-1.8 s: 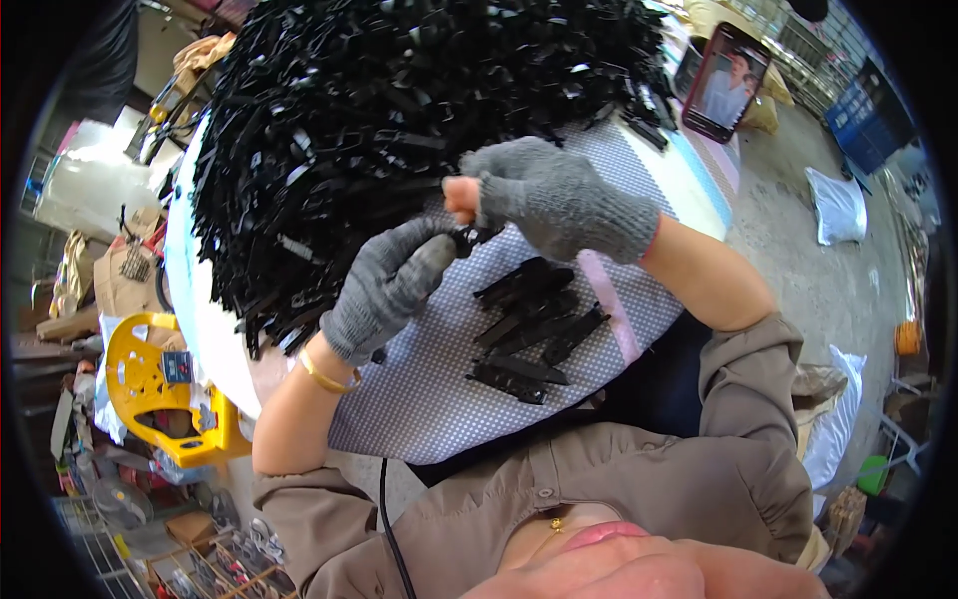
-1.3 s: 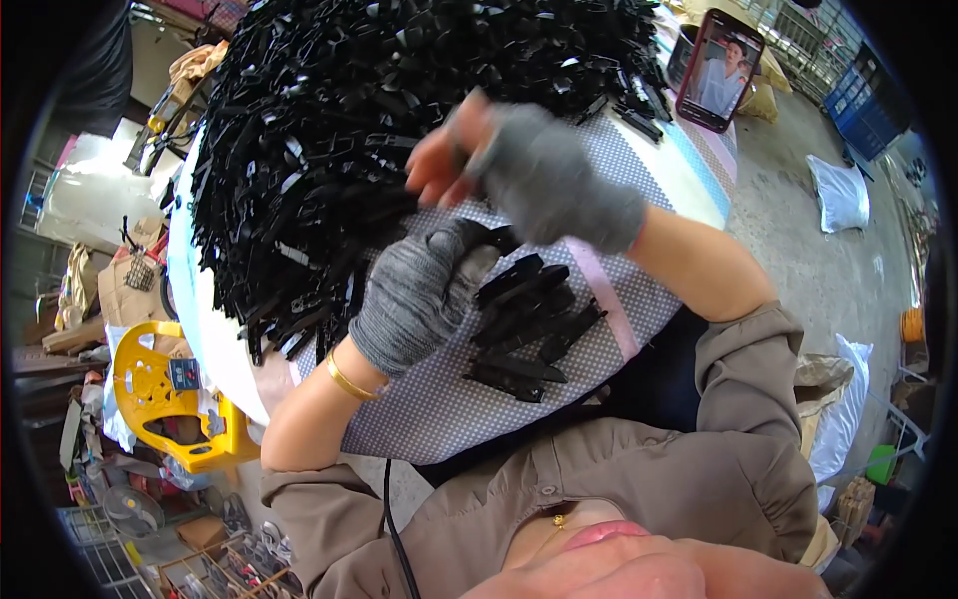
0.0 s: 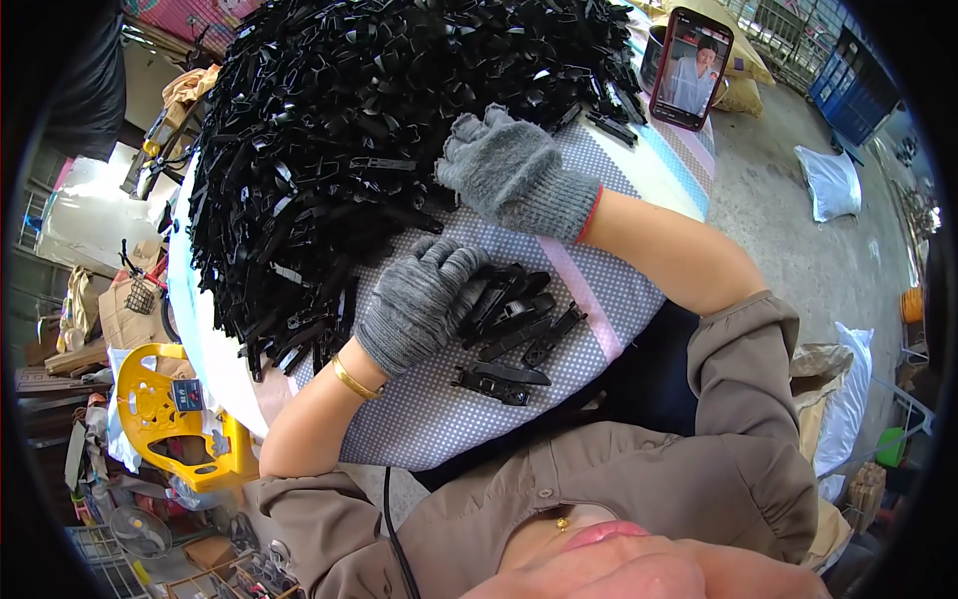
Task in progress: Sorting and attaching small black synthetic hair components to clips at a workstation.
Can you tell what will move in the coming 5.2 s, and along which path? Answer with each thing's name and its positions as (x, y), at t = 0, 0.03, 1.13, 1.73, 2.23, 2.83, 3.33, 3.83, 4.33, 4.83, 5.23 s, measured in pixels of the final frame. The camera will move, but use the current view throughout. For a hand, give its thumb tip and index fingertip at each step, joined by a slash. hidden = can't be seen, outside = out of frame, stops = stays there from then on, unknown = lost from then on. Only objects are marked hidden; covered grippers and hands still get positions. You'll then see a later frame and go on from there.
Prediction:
black hair clip: hidden hidden (417, 219) (431, 219) (433, 223) (509, 267) (493, 291) (493, 291) (493, 291) (493, 291) hidden
black hair clip: hidden hidden hidden hidden hidden hidden hidden (420, 226) (414, 224) (429, 226) (458, 258)
small black clip component: hidden hidden hidden hidden hidden hidden hidden (456, 244) (447, 199) (440, 218) hidden
left hand: (470, 281)/(474, 254) (472, 283)/(474, 256) (404, 239)/(407, 217) (414, 246)/(426, 225) (415, 242)/(421, 227) (487, 283)/(486, 257) (405, 228)/(419, 197) (402, 228)/(404, 198) (400, 230)/(420, 223) (422, 244)/(432, 238) (459, 272)/(462, 261)
right hand: (470, 191)/(453, 169) (470, 190)/(453, 167) (471, 233)/(456, 223) (432, 194)/(460, 211) (444, 214)/(447, 211) (457, 110)/(436, 129) (493, 124)/(490, 112) (480, 252)/(469, 240) (438, 187)/(465, 207) (429, 204)/(461, 225) (386, 234)/(391, 255)

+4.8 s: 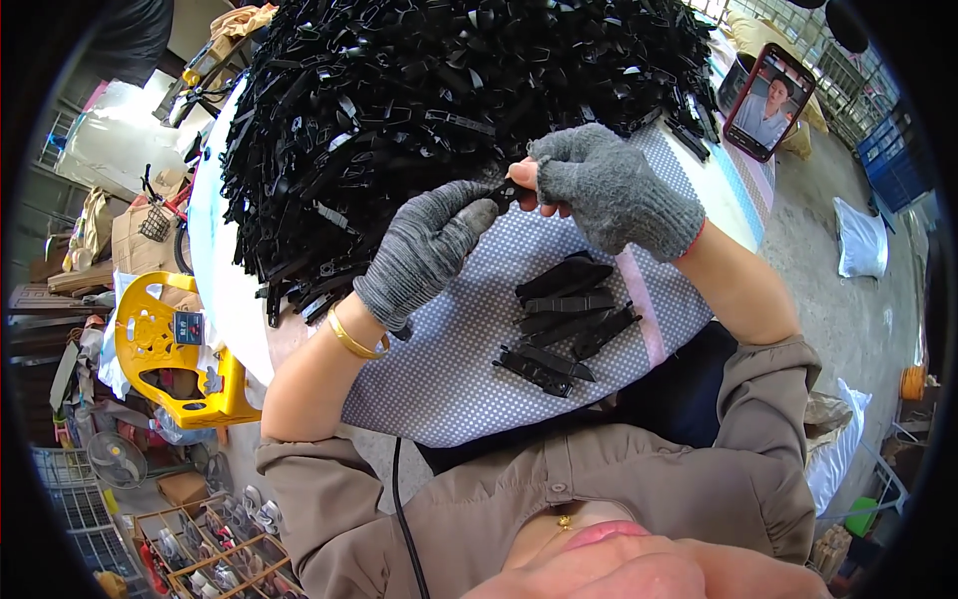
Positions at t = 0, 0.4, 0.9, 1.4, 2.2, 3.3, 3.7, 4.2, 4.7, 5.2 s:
black hair clip: (501, 195) (525, 233) (553, 280) (540, 264) (540, 264) hidden hidden hidden hidden hidden
black hair clip: hidden hidden hidden (575, 166) (520, 205) (516, 183) (544, 234) (574, 269) (542, 265) (542, 265)
black hair clip: hidden hidden hidden hidden hidden hidden hidden hidden (510, 243) (521, 207)
small black clip component: hidden hidden hidden hidden hidden hidden hidden (585, 188) (539, 197) (520, 180)
left hand: (493, 211)/(499, 207) (527, 248)/(529, 238) (527, 291)/(533, 256) (545, 198)/(565, 165) (511, 226)/(504, 200) (498, 193)/(505, 193) (553, 235)/(554, 210) (566, 297)/(567, 255) (507, 256)/(514, 234) (514, 229)/(521, 200)
right hand: (510, 171)/(534, 200) (466, 191)/(459, 215) (548, 131)/(565, 114) (559, 111)/(563, 99) (553, 188)/(549, 177) (537, 174)/(543, 176) (512, 145)/(480, 201) (607, 193)/(628, 185) (534, 231)/(552, 197) (526, 170)/(518, 170)

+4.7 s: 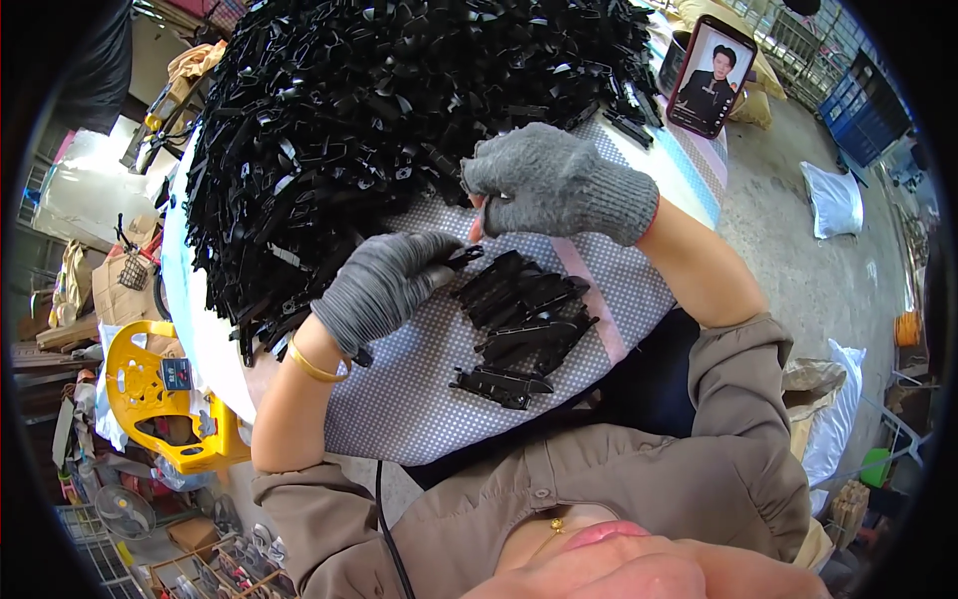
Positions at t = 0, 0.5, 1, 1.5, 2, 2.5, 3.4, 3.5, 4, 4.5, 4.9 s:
black hair clip: (457, 259) (461, 223) (455, 195) (492, 229) (551, 289) (566, 291) (566, 291) (566, 291) (566, 291) (566, 291) hidden
black hair clip: hidden hidden hidden hidden hidden (395, 245) (426, 229) (429, 216) (455, 211) (452, 215) (439, 224)
small black clip component: (479, 210) (455, 197) (466, 183) hidden hidden hidden hidden hidden hidden hidden hidden
left hand: (452, 274)/(460, 250) (453, 246)/(460, 216) (435, 219)/(442, 204) (485, 246)/(497, 227) (522, 303)/(520, 269) (372, 246)/(379, 229) (428, 248)/(416, 220) (427, 232)/(429, 210) (440, 231)/(449, 217) (435, 234)/(446, 220) (416, 242)/(431, 226)
right hand: (477, 244)/(492, 208) (459, 186)/(452, 188) (467, 164)/(467, 171) (446, 147)/(435, 216) (457, 171)/(481, 168) (469, 206)/(485, 182) (471, 173)/(468, 172) (474, 169)/(472, 171) (464, 188)/(473, 196) (462, 204)/(469, 206) (481, 211)/(468, 209)

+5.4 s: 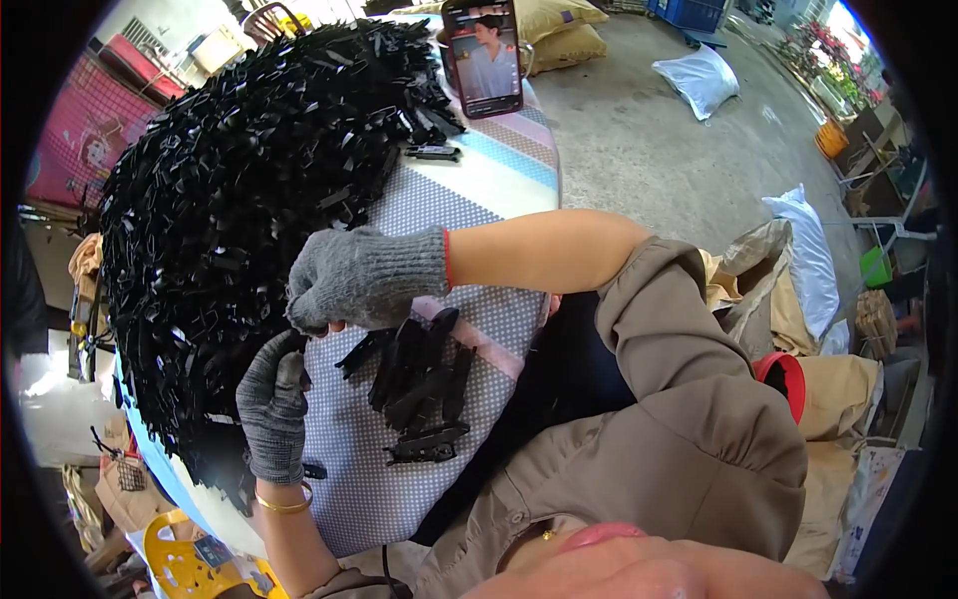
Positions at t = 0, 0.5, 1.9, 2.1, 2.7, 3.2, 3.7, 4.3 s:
black hair clip: (299, 337) (331, 328) hidden hidden hidden hidden hidden hidden
black hair clip: hidden hidden (323, 315) (322, 308) (313, 333) (294, 330) (312, 315) (350, 315)
left hand: (294, 356)/(295, 338) (340, 341)/(342, 327) (322, 305)/(296, 311) (319, 301)/(297, 298) (304, 345)/(291, 335) (300, 352)/(290, 338) (297, 345)/(311, 329) (340, 344)/(341, 327)
right hand: (307, 332)/(319, 329) (246, 286)/(290, 342) (348, 294)/(347, 285) (348, 291)/(340, 283) (321, 307)/(313, 298) (306, 304)/(295, 300) (294, 298)/(300, 299) (256, 317)/(293, 348)

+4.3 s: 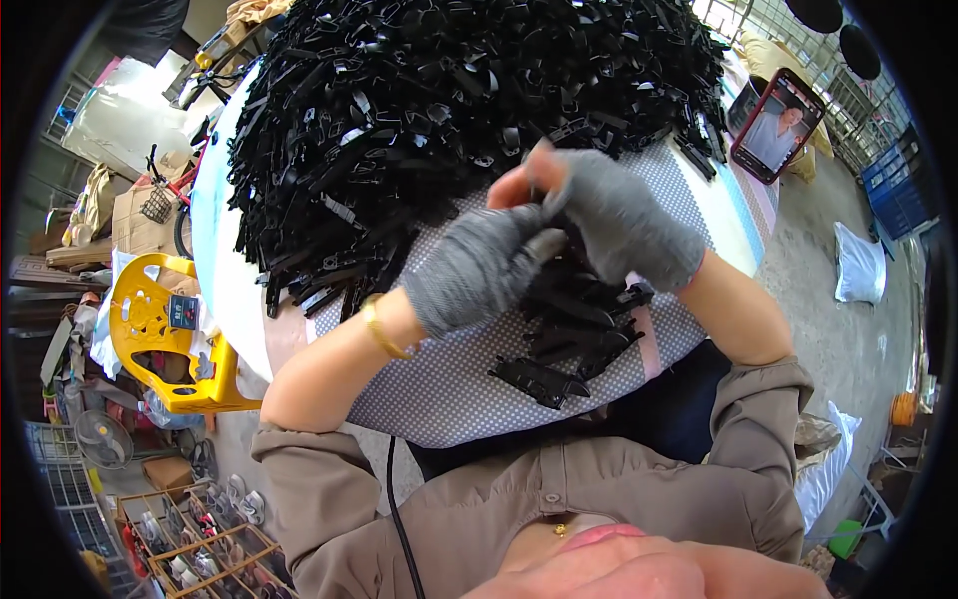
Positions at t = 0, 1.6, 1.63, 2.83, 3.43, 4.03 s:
black hair clip: (555, 222) (623, 301) (623, 301) hidden hidden hidden
black hair clip: hidden (502, 191) (504, 191) (553, 239) (552, 275) (562, 250)
left hand: (546, 240)/(548, 226) (495, 218)/(502, 190) (497, 216)/(504, 188) (563, 262)/(571, 230) (541, 296)/(539, 259) (498, 188)/(499, 190)
right hand: (517, 153)/(496, 207) (542, 170)/(536, 176) (542, 168)/(536, 175) (519, 170)/(489, 211) (513, 225)/(511, 208) (502, 196)/(512, 183)

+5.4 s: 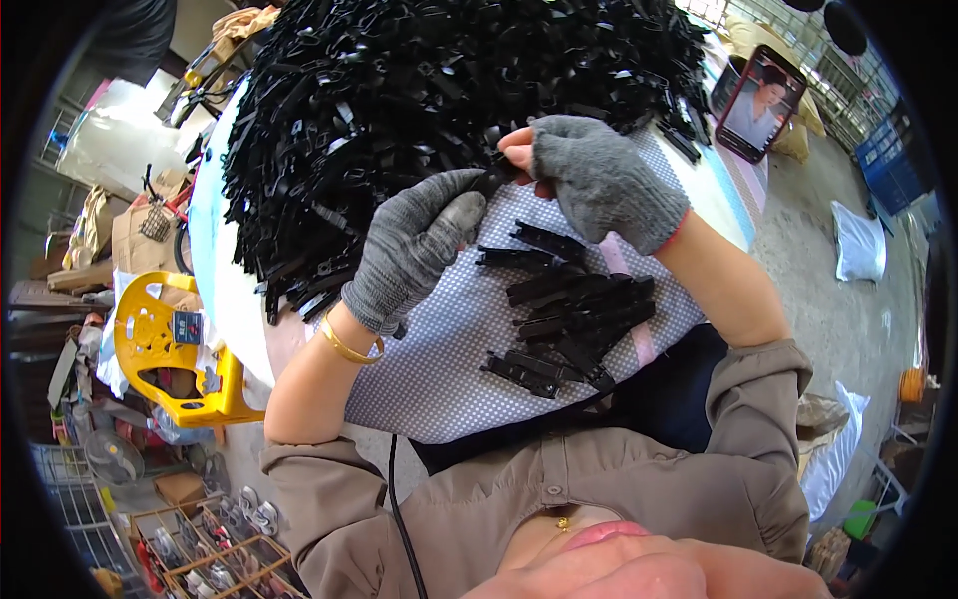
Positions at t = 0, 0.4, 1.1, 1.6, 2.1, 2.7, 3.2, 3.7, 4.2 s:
black hair clip: (494, 181) (495, 185) (545, 231) hidden hidden hidden hidden hidden hidden
black hair clip: hidden hidden hidden (473, 192) (484, 248) (486, 199) (500, 192) (505, 194) (528, 247)
small black clip component: hidden hidden hidden hidden (502, 213) (519, 172) (518, 178) (520, 185) hidden
left hand: (475, 204)/(483, 181) (477, 205)/(485, 189) (549, 250)/(549, 223) (491, 212)/(465, 208) (482, 250)/(474, 237) (497, 233)/(494, 217) (482, 202)/(491, 216) (480, 213)/(486, 209) (534, 251)/(537, 233)
right hand: (513, 146)/(499, 149) (509, 157)/(501, 159) (537, 140)/(473, 196) (532, 178)/(547, 160) (523, 199)/(535, 185) (512, 158)/(537, 183) (510, 156)/(537, 187) (508, 158)/(528, 193) (486, 187)/(459, 218)

